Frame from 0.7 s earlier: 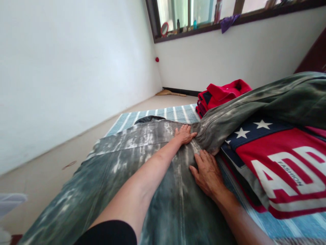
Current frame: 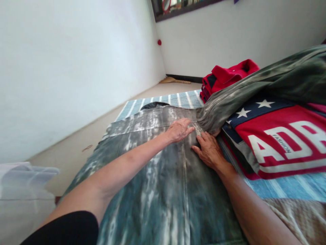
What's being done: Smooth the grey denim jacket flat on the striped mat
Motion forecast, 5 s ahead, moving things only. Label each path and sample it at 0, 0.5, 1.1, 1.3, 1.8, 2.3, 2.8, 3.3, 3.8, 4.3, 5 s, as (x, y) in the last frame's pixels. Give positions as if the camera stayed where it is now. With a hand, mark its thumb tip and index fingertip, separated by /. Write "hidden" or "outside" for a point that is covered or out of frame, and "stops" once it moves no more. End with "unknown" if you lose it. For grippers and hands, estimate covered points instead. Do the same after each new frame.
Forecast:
left hand: (194, 128)/(191, 126) (187, 193)/(182, 168) (191, 192)/(184, 166) (191, 191)/(185, 167) (185, 215)/(182, 186) (174, 212)/(175, 199) (170, 205)/(173, 200) (173, 199)/(174, 200) (172, 195)/(174, 195) (174, 205)/(175, 200) (185, 225)/(180, 189)
right hand: (193, 146)/(195, 140) (194, 146)/(198, 142) (197, 146)/(201, 143) (197, 146)/(201, 144) (197, 146)/(202, 144) (198, 146)/(202, 144) (198, 146)/(200, 143) stops

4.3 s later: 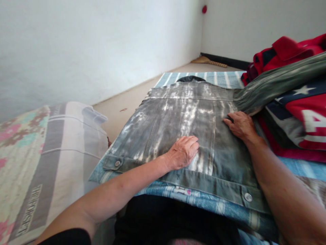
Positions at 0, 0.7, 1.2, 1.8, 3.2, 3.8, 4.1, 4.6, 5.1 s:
left hand: (197, 150)/(197, 149) (203, 164)/(202, 145) (211, 153)/(206, 135) unknown
right hand: (224, 120)/(226, 119) (222, 120)/(224, 120) (221, 119)/(223, 119) (220, 119)/(222, 118) (222, 117)/(224, 111) (222, 117)/(224, 115) stops

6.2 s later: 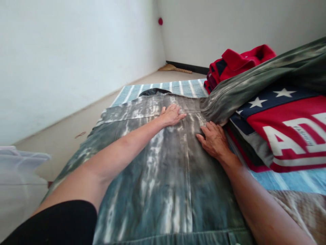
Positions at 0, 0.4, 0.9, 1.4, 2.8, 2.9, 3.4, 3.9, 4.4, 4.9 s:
grey denim jacket: (155, 150) (155, 150) (155, 150) (155, 150) (153, 156) (154, 156) (156, 153) (158, 153) (158, 154) (161, 153)
left hand: (186, 114)/(181, 111) (187, 124)/(181, 114) (200, 177)/(196, 155) (214, 197)/(208, 167) outside outside outside (192, 210)/(191, 201) (175, 156)/(173, 143) (175, 136)/(172, 126)
right hand: (198, 135)/(200, 132) (199, 135)/(203, 134) (201, 135)/(205, 135) (202, 134)/(206, 135) outside outside outside outside outside outside

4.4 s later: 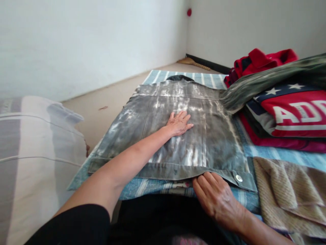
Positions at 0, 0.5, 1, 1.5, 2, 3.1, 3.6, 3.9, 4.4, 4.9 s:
left hand: (193, 125)/(191, 117) (193, 112)/(190, 106) (194, 106)/(191, 103) (194, 103)/(190, 100) (209, 115)/(207, 107) (220, 112)/(213, 105) (220, 112)/(214, 105) (220, 111)/(214, 105) (219, 111)/(213, 106) (217, 131)/(213, 125)
right hand: (199, 189)/(195, 192) (201, 194)/(195, 196) (201, 194)/(195, 197) (202, 195)/(192, 188) (200, 195)/(192, 185) (212, 204)/(198, 191) (240, 197)/(232, 188) (244, 168)/(249, 162) (251, 166)/(246, 163) (223, 168)/(222, 157)

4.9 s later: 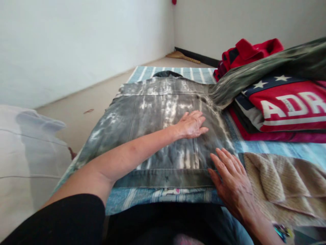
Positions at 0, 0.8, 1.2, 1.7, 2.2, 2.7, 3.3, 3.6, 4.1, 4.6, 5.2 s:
left hand: (207, 130)/(203, 124) (185, 175)/(183, 152) (172, 163)/(171, 145) (180, 116)/(181, 111) (183, 100)/(184, 100) (187, 96)/(189, 96) (196, 92)/(196, 91) (188, 91)/(185, 89) (185, 87)/(181, 85) stops
right hand: (214, 170)/(213, 158) (203, 174)/(202, 154) (188, 164)/(192, 149) (182, 109)/(184, 103) (185, 107)/(187, 100) stops

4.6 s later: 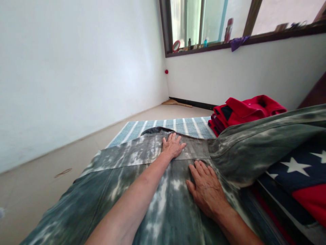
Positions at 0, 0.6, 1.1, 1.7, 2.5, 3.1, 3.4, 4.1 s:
left hand: (185, 143)/(181, 138) (184, 142)/(181, 139) (157, 150)/(151, 150) (147, 146)/(147, 143) (139, 148)/(141, 145) (129, 154)/(131, 149) (128, 152)/(127, 151) (133, 151)/(132, 146)

